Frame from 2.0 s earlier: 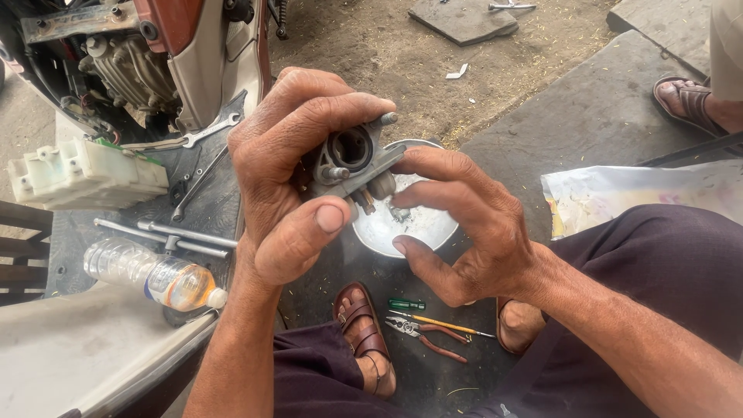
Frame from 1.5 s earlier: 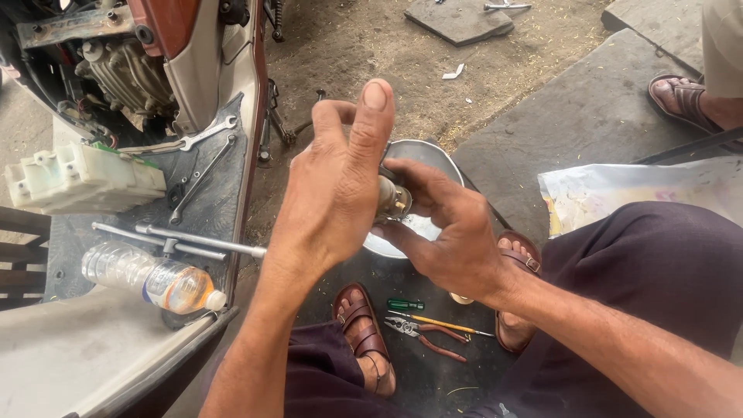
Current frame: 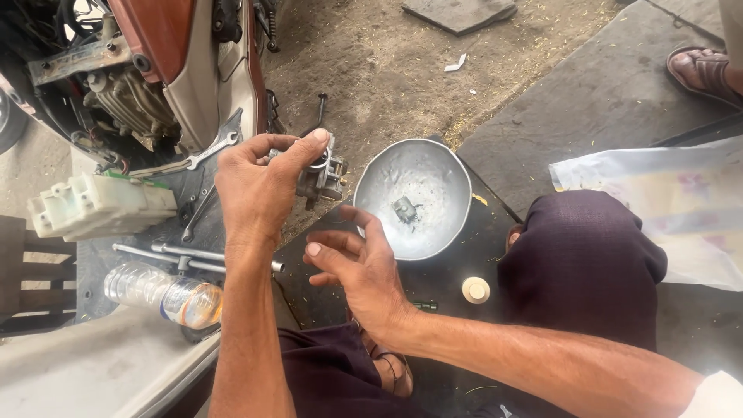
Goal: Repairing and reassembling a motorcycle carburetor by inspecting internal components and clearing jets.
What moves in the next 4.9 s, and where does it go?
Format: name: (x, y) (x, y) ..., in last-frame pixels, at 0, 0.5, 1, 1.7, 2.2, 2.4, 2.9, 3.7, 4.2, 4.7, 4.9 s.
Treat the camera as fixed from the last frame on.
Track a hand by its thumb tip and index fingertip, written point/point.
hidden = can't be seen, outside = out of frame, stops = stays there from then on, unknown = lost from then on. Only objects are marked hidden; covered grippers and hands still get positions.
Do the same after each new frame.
grey metal carburetor body: (318, 173) (315, 177) (312, 178) (305, 194) stops
left hand: (319, 136)/(309, 146) (316, 140)/(306, 150) (315, 144)/(301, 150) (315, 160)/(306, 156) (309, 164)/(305, 157) (310, 164)/(307, 157) (316, 169)/(303, 156) (317, 171)/(303, 150) stops
right hand: (316, 246)/(342, 212) (322, 235)/(344, 210) (338, 199)/(349, 172) (340, 201)/(343, 177) (372, 200)/(350, 197) (374, 199)/(358, 203) (375, 201)/(351, 200) (376, 197)/(354, 200) (375, 202)/(357, 203) stops

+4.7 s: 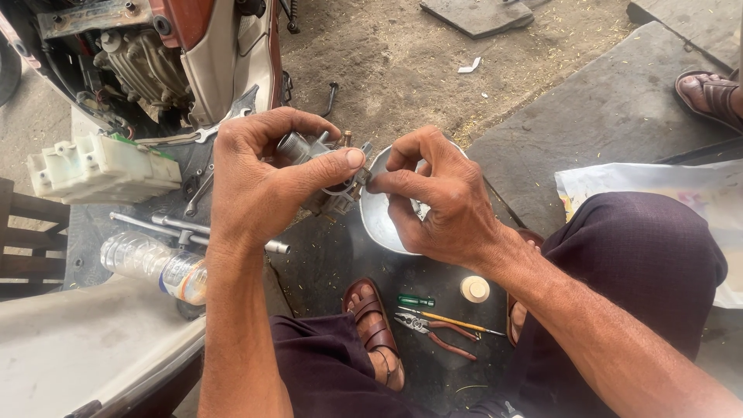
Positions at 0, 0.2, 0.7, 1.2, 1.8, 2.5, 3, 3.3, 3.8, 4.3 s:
grey metal carburetor body: (330, 182) (330, 182) (316, 151) (319, 138) (329, 124) (333, 127) (334, 132) (337, 133) stops
left hand: (352, 156)/(336, 133) (351, 156)/(336, 133) (280, 96)/(319, 126) (276, 97)/(340, 124) (363, 80)/(309, 36) (358, 90)/(311, 61) (362, 95)/(313, 69) (363, 94)/(315, 70) (365, 99)/(318, 71) (368, 98)/(321, 72)
right hand: (397, 192)/(378, 191) (397, 194)/(381, 194) (396, 177)/(398, 133) (388, 181)/(414, 111) (452, 129)/(395, 147) (412, 183)/(387, 175) (397, 192)/(385, 181) (392, 197)/(374, 164) (384, 200)/(376, 164) (383, 204)/(380, 190)

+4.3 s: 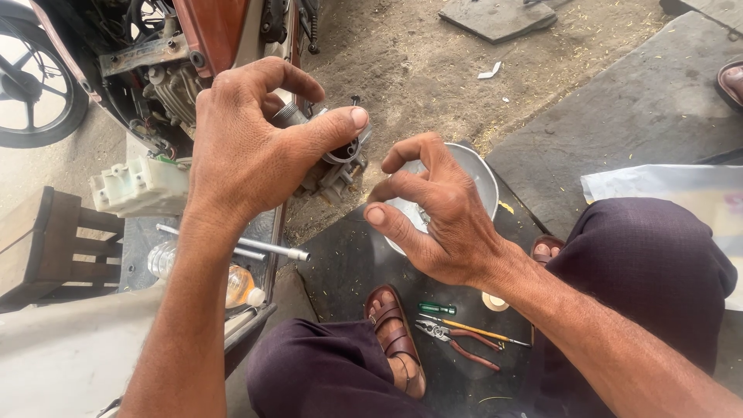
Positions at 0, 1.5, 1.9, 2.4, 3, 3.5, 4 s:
grey metal carburetor body: (331, 154) (334, 169) (334, 171) (336, 172) stops
left hand: (352, 120)/(315, 98) (357, 132)/(319, 109) (360, 133)/(323, 112) stops
right hand: (369, 216)/(373, 203) (374, 224)/(380, 198) (372, 229)/(377, 202) (370, 229)/(373, 185) (371, 229)/(373, 197) (360, 261)/(363, 230) (360, 262)/(366, 230)

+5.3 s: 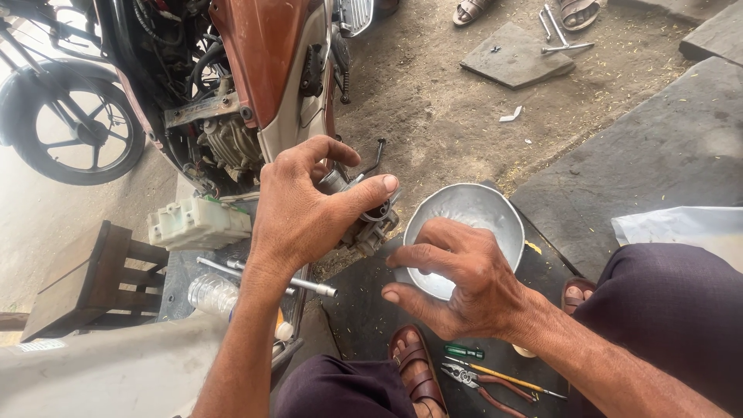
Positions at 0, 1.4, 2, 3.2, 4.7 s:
right hand: (388, 297)/(391, 262) (392, 280)/(401, 250) (389, 302)/(382, 255) (395, 305)/(382, 260) (392, 299)/(384, 262)

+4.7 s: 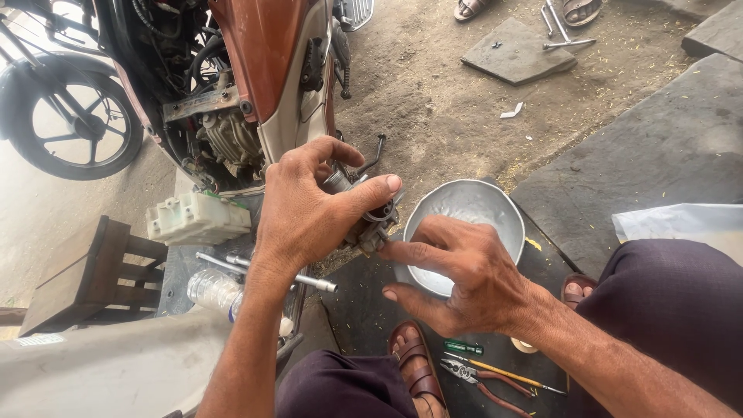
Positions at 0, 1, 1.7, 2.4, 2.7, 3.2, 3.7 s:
right hand: (392, 295)/(384, 258) (393, 300)/(395, 267) (398, 281)/(404, 246) (391, 303)/(393, 268) (390, 307)/(385, 268) (392, 303)/(405, 275) (390, 307)/(397, 272)

